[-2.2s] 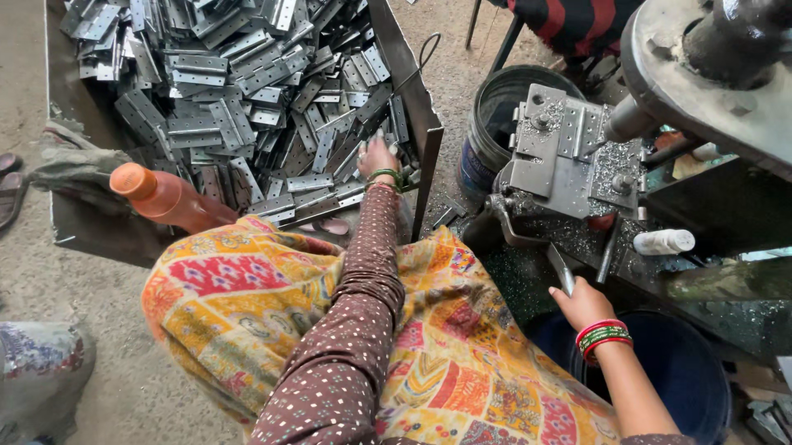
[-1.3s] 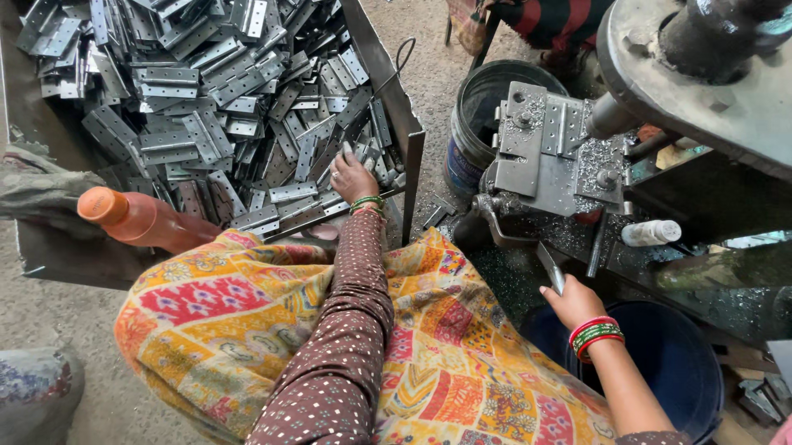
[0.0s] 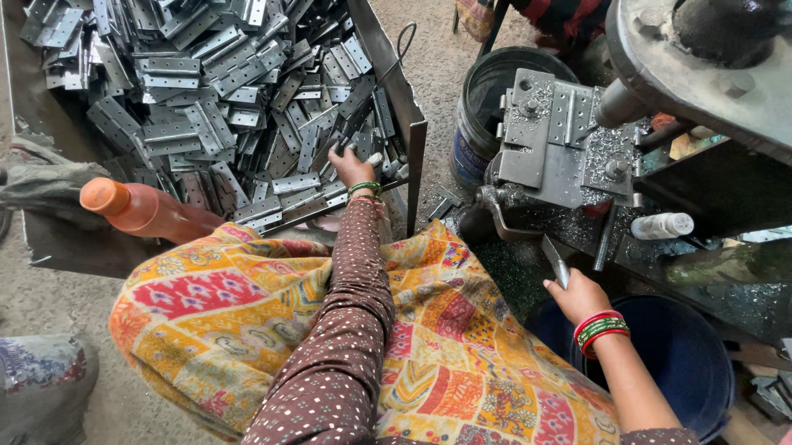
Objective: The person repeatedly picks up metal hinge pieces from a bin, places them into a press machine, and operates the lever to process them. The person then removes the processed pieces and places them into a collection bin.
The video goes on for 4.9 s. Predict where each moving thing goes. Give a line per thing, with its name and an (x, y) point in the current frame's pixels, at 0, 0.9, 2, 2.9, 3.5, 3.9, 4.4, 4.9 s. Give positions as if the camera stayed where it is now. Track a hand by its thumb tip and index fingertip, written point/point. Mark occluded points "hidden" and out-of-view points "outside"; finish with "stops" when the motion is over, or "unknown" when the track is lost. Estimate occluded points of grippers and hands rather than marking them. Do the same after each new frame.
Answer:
steel press lever handle: (556, 261) (553, 260) (542, 253) (552, 258) stops
steel hinge with holes: hidden (362, 144) (529, 163) (557, 171) stops
left hand: (363, 162)/(352, 149) (363, 156)/(351, 149) (535, 189)/(511, 174) (545, 193)/(544, 171) stops

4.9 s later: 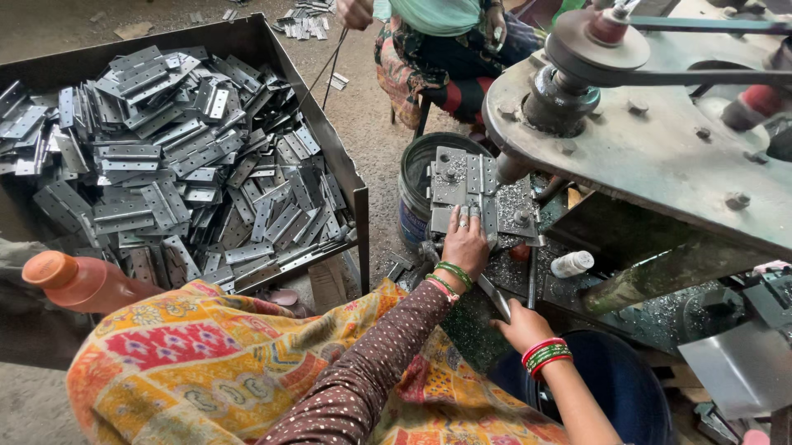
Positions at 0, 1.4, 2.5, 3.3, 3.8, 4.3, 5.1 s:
steel hinge with holes: (485, 216) (471, 206) (483, 214) hidden hidden hidden (469, 234)
left hand: (480, 236)/(474, 218) (473, 237)/(463, 224) (483, 237)/(475, 223) (364, 301)/(357, 283) (280, 346)/(259, 328) (156, 390)/(112, 378) (488, 343)/(485, 333)

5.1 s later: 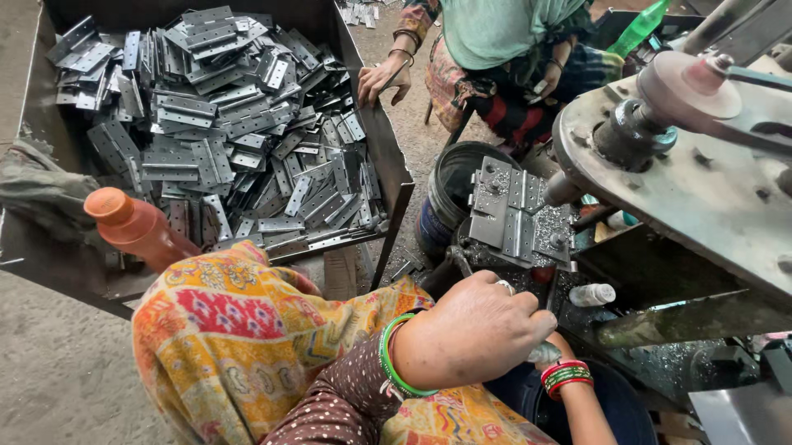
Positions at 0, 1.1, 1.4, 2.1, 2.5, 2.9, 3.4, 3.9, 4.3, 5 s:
left hand: (523, 340)/(522, 330) (521, 343)/(516, 331) (521, 343)/(517, 332) (518, 346)/(510, 332) (512, 338)/(506, 326) (238, 290)/(70, 277) outside (355, 230)/(303, 194) (520, 284)/(528, 271) (517, 281)/(521, 272)
right hand: (525, 333)/(527, 330) (523, 335)/(519, 320) stops

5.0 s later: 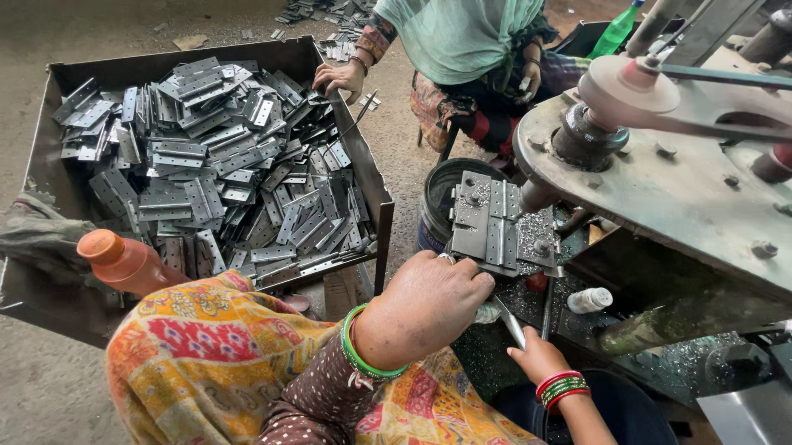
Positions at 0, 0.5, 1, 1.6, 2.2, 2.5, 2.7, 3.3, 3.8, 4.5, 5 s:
steel press lever handle: (511, 323) (530, 317) (517, 321) (522, 319) (522, 319) (525, 318) (520, 308) (520, 308) (513, 307) (503, 318) (510, 306)
steel hinge with holes: (501, 244) (501, 244) (501, 244) (501, 244) (501, 244) (501, 244) (501, 244) (501, 244) (506, 234) (490, 234) (475, 226)
left hand: (467, 304)/(471, 294) (460, 285)/(461, 274) (482, 247)/(488, 195) (442, 218)/(390, 182) (461, 212)/(418, 170) (460, 187)/(435, 136) (467, 191)/(444, 141) (438, 195)/(398, 158) (496, 235)/(496, 200) (489, 253)/(489, 244) (491, 241)/(485, 225)
right hand: (508, 350)/(523, 338) (497, 336)/(512, 322) (518, 329)/(530, 312) (519, 347)/(539, 306) (521, 349)/(538, 315) (520, 336)/(530, 316) (523, 330)/(535, 308) (532, 327)/(533, 312) (509, 337)/(528, 318) (509, 331)/(505, 340) outside

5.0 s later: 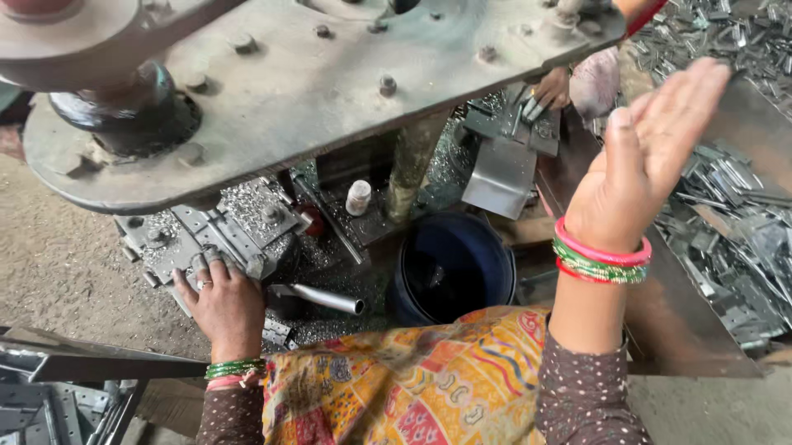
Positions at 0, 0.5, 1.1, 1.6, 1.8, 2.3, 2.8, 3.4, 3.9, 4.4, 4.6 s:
steel press lever handle: (324, 298) (328, 305) (325, 294) (324, 297) (324, 298) (302, 297) (317, 316) (321, 311) (328, 314) (334, 313) (324, 318)
steel hinge with holes: (235, 247) (245, 259) (246, 248) (246, 249) (248, 245) (227, 253) (236, 267) (246, 254) (245, 255) (250, 251) (235, 258)
left hand: (245, 273)/(225, 264) (261, 284)/(234, 273) (258, 278)/(237, 266) (260, 280)/(238, 271) (255, 284)/(244, 279) (245, 272)/(221, 250) (256, 296)/(243, 291) (259, 286)/(241, 276) (258, 288)/(238, 278) (262, 284)/(244, 273) (249, 294)/(236, 287)
right hand: (585, 133)/(670, 87) (335, 326)/(332, 293) (339, 313)/(347, 295) (339, 312)/(346, 294) (332, 321)/(339, 303) (313, 313)/(331, 300) (327, 330)/(334, 314) (341, 320)/(351, 304) (354, 326)/(368, 310) (363, 321)/(373, 307) (350, 328)/(361, 313)

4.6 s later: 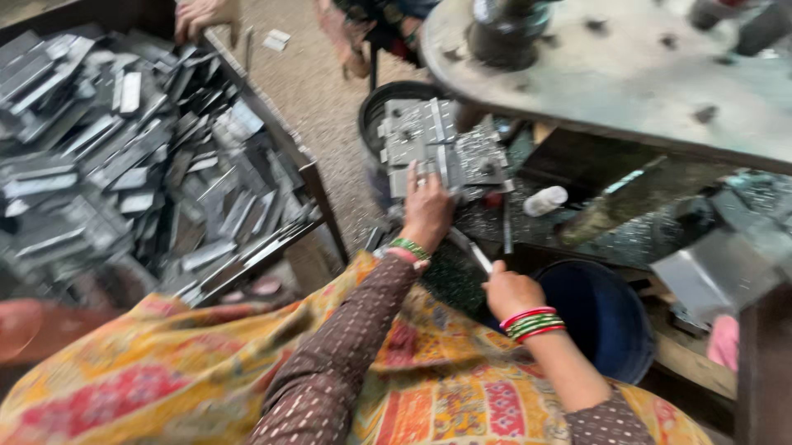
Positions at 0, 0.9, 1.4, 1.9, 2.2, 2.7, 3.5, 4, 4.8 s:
steel press lever handle: (479, 256) (514, 254) (514, 254) (503, 255) (509, 251) (494, 266) (486, 279) (490, 270) (493, 271)
steel hinge with holes: (437, 121) (437, 121) (437, 121) (437, 121) (437, 121) (437, 121) (469, 128) (467, 119) hidden
steel hinge with holes: (444, 166) (422, 147) (452, 171) (466, 174) (472, 172) (472, 166) (471, 173) (469, 160) (473, 139)
left hand: (437, 197)/(432, 186) (441, 183)/(431, 170) (447, 206)/(445, 188) (475, 200)/(457, 185) (472, 201)/(461, 183) (470, 194)/(462, 181) (467, 201)/(463, 186) (468, 188)/(464, 177) (465, 180)/(463, 169)
right hand: (484, 282)/(499, 278) outside (552, 287)/(567, 263) (499, 269)/(512, 269) (500, 266)/(516, 266) (496, 291)/(510, 283) (487, 301)/(497, 291) (492, 295)/(506, 286) (489, 295)/(503, 281)

